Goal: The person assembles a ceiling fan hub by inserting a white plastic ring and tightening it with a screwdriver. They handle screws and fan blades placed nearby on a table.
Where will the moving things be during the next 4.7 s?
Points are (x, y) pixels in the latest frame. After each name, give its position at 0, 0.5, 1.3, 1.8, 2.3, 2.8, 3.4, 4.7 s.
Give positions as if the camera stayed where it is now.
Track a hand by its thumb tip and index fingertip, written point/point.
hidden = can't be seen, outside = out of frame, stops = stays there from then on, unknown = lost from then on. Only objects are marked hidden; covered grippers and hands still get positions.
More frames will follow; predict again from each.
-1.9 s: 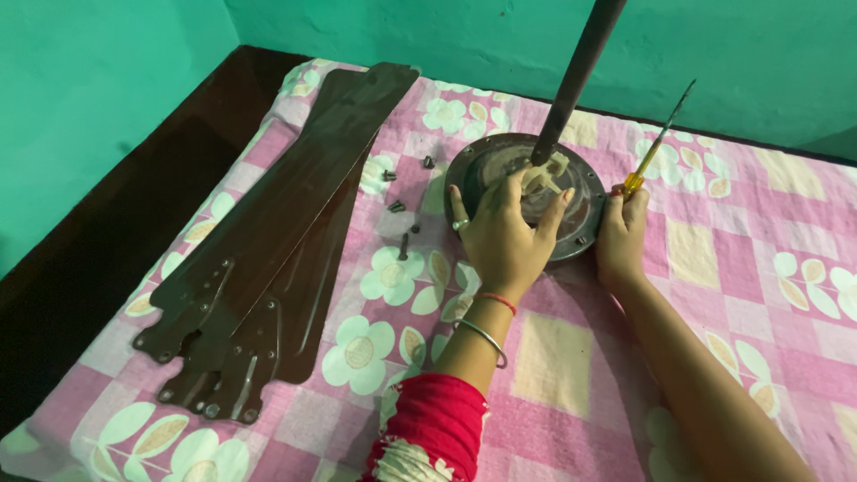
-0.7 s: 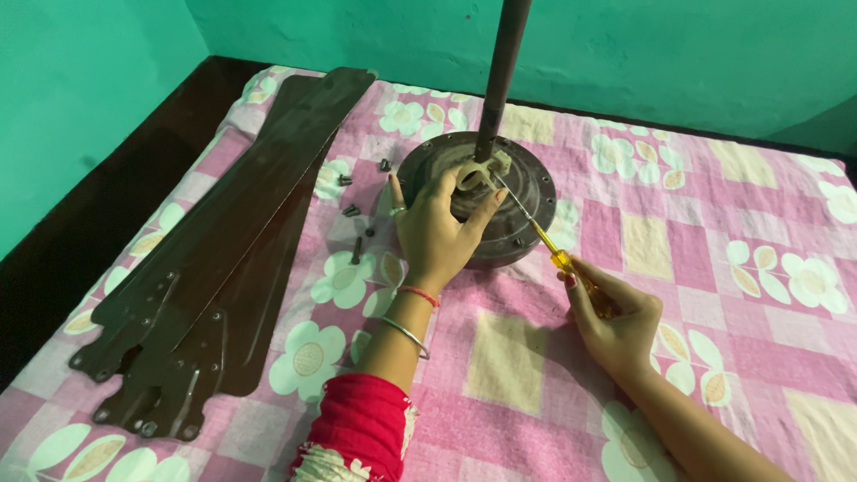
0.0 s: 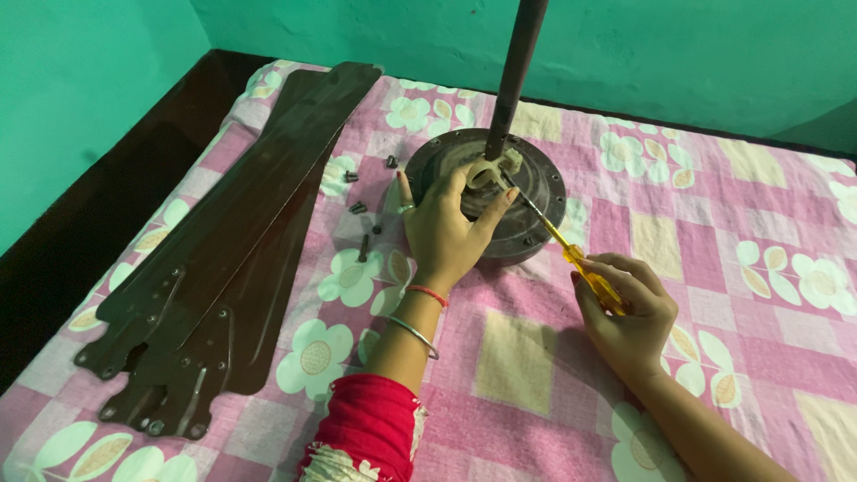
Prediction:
right hand: (579, 280)/(587, 262) (578, 280)/(587, 265) (579, 279)/(587, 264) (575, 280)/(587, 264) (579, 272)/(580, 252) (586, 270)/(596, 247) (579, 274)/(587, 252) (585, 268)/(584, 252)

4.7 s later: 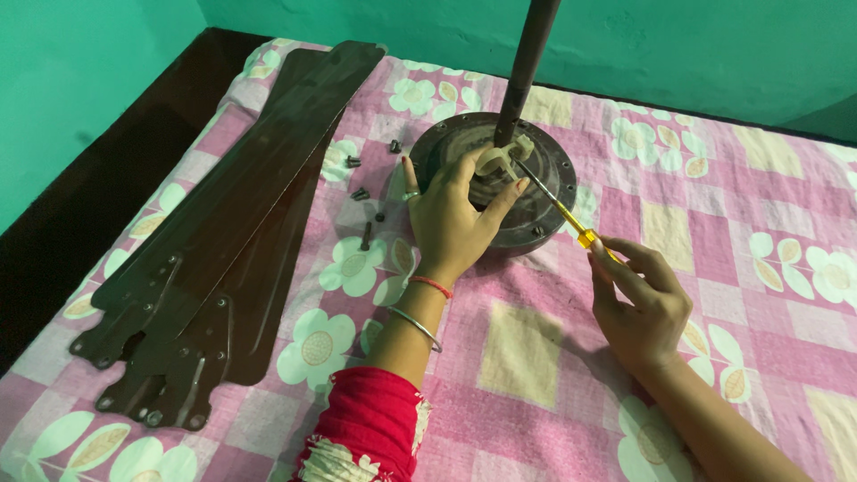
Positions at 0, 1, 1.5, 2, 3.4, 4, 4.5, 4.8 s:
yellow-handled screwdriver: (576, 224) (570, 228) (563, 227) (568, 230) (590, 231) (598, 127) (560, 119) (553, 119)
left hand: (524, 183)/(497, 150) (524, 181)/(488, 141) (522, 182)/(488, 143) (520, 182)/(486, 134) (522, 184)/(492, 141) (520, 185)/(492, 144) (519, 184)/(485, 140) (518, 180)/(487, 138)
right hand: (596, 259)/(595, 244) (584, 260)/(594, 235) (572, 266)/(588, 236) (584, 263)/(595, 240) (599, 266)/(605, 243) (538, 177)/(562, 153) (516, 165)/(525, 148) (517, 171)/(525, 145)

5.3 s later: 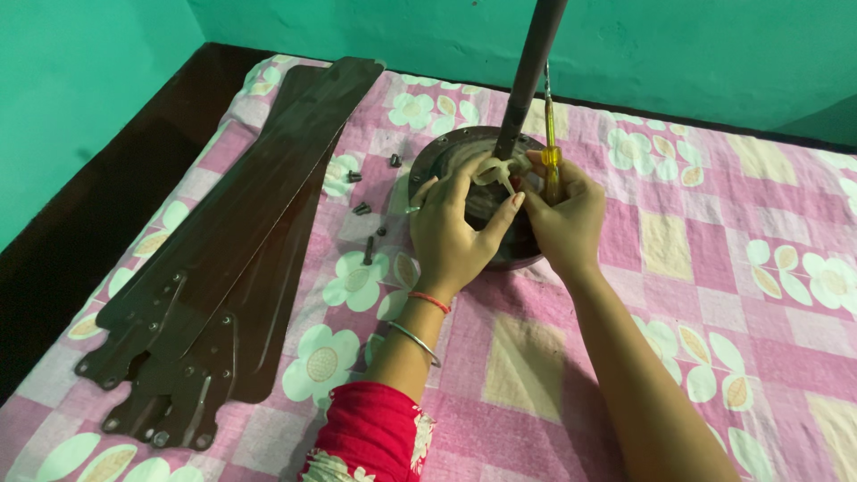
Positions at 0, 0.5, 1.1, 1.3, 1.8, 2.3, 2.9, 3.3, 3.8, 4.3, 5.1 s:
yellow-handled screwdriver: (550, 135) (552, 131) (550, 130) (558, 127) (577, 229) (556, 244) (566, 243) stops
right hand: (523, 179)/(528, 154) (523, 181)/(532, 155) (517, 174)/(524, 159) (530, 166)/(532, 155) (585, 268)/(586, 242) (568, 284)/(579, 257) (573, 285)/(586, 260) (572, 282)/(585, 259) (574, 282)/(583, 258) (577, 286)/(590, 256) (578, 284)/(590, 253)

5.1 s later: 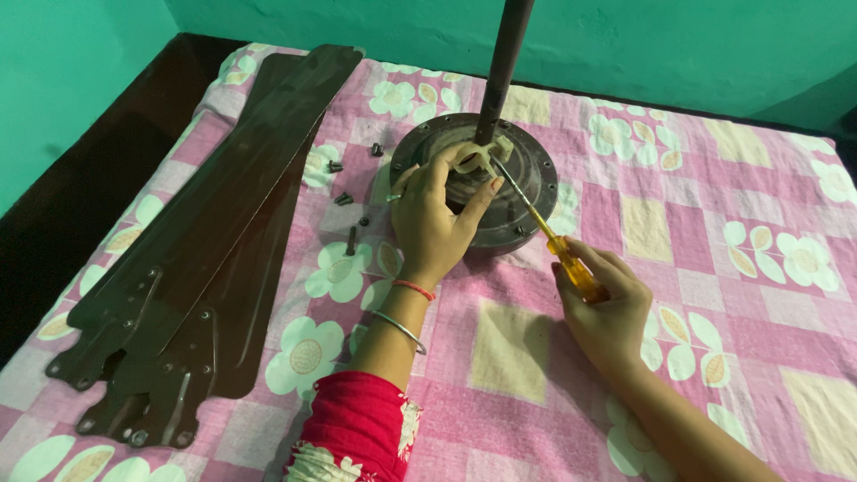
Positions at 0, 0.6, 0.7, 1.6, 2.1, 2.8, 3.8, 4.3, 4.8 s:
yellow-handled screwdriver: (546, 229) (604, 217) (604, 199) (483, 151) (500, 162) (564, 118) (553, 118) (520, 115) (537, 115)
white plastic ring: (482, 154) (482, 156) (485, 161) (481, 165) (486, 171) (478, 166) (481, 157) (476, 153) (474, 152)
left hand: (500, 182)/(469, 149) (501, 181)/(472, 146) (500, 183)/(472, 147) (499, 183)/(470, 149) (490, 180)/(478, 161) (468, 158)/(457, 158) (479, 167)/(471, 145) (472, 162)/(460, 145) (474, 161)/(463, 142)
right hand: (558, 268)/(570, 238) (568, 253)/(579, 262) (554, 235)/(574, 245) (511, 182)/(510, 160) (516, 180)/(521, 153) (521, 160)/(524, 158) (518, 171)/(512, 162) (500, 169)/(502, 162) (519, 168)/(518, 163)

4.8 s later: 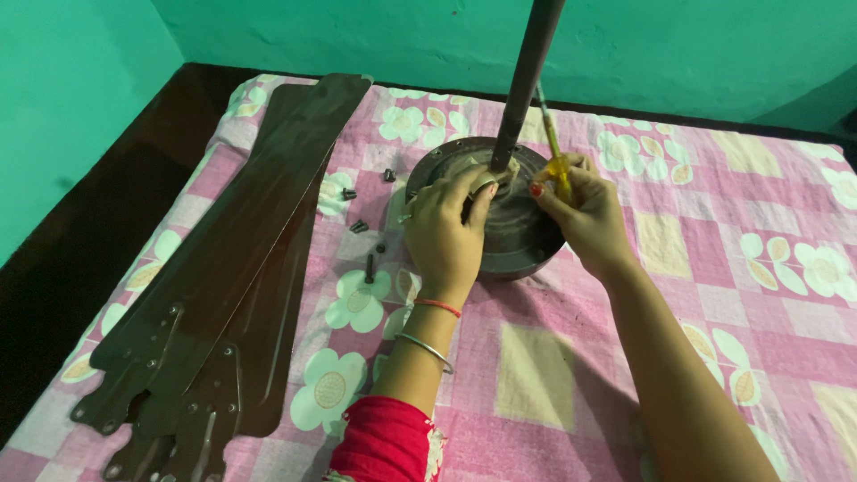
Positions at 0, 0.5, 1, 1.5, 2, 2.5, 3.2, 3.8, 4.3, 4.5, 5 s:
yellow-handled screwdriver: (552, 138) (532, 138) (522, 137) (530, 132) (531, 129) (521, 131) (514, 137) (513, 137) (532, 134) (536, 129) (537, 129)
right hand: (536, 190)/(534, 185) (523, 195)/(521, 192) (512, 187)/(514, 182) (512, 189)/(521, 177) (513, 186)/(527, 180) (508, 185)/(518, 176) (513, 184)/(513, 173) (512, 190)/(511, 172) (513, 188)/(524, 187) stops

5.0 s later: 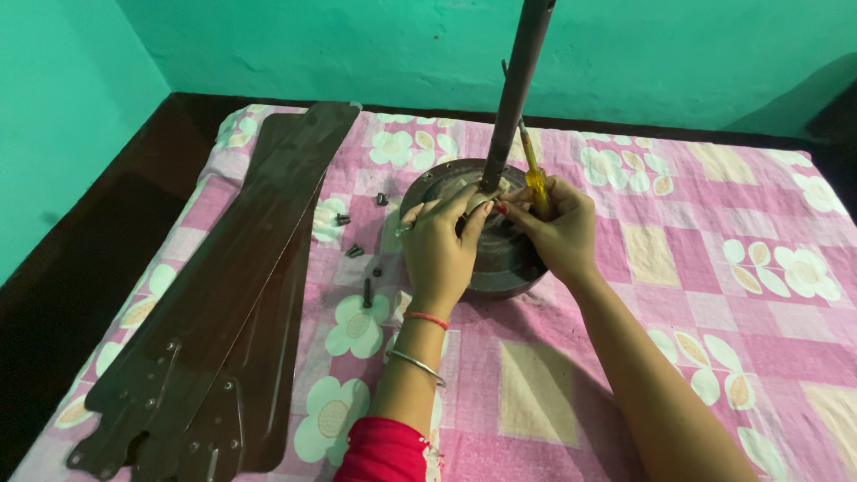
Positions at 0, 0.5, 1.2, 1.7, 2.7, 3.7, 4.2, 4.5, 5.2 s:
yellow-handled screwdriver: (528, 149) (523, 156) (527, 160) (533, 162) (532, 166) (526, 186) (591, 254) (567, 261) (572, 263)
right hand: (506, 206)/(518, 198) (504, 210)/(511, 202) (503, 207)/(517, 203) (501, 205)/(515, 205) (509, 204)/(516, 204) (520, 227)/(529, 213) (612, 292)/(612, 270) (592, 293)/(602, 273) (596, 296)/(601, 278)

